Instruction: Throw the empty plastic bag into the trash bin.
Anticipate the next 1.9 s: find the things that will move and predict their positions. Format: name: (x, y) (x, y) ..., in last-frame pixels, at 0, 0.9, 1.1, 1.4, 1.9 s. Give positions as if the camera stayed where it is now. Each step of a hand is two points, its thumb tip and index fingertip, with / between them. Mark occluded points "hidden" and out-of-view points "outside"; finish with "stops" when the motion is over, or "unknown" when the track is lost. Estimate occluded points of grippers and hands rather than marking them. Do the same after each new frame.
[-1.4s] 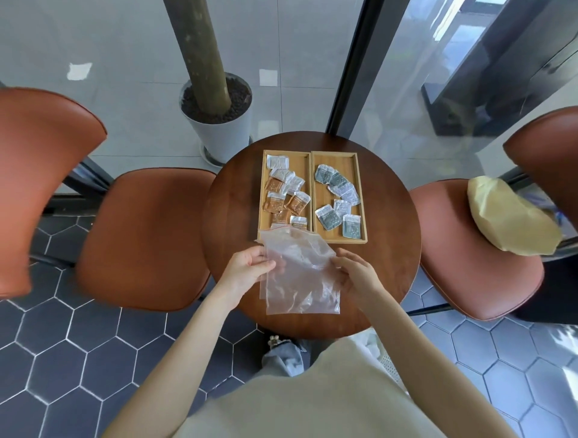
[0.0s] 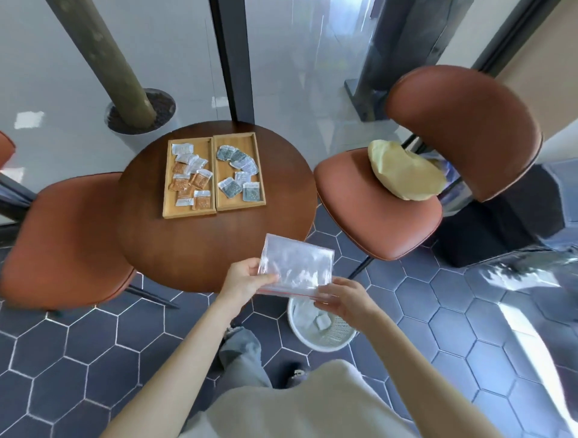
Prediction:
clear plastic zip bag: (296, 266) (343, 315) (334, 312) (319, 309) (316, 304)
left hand: (278, 280)/(277, 270) (296, 291)/(288, 261) (294, 289)/(290, 266) (289, 279)/(294, 261) (292, 283)/(294, 273)
right hand: (317, 290)/(315, 286) (352, 327)/(355, 326) (340, 324)/(345, 324) (323, 317)/(327, 316) (330, 306)/(328, 304)

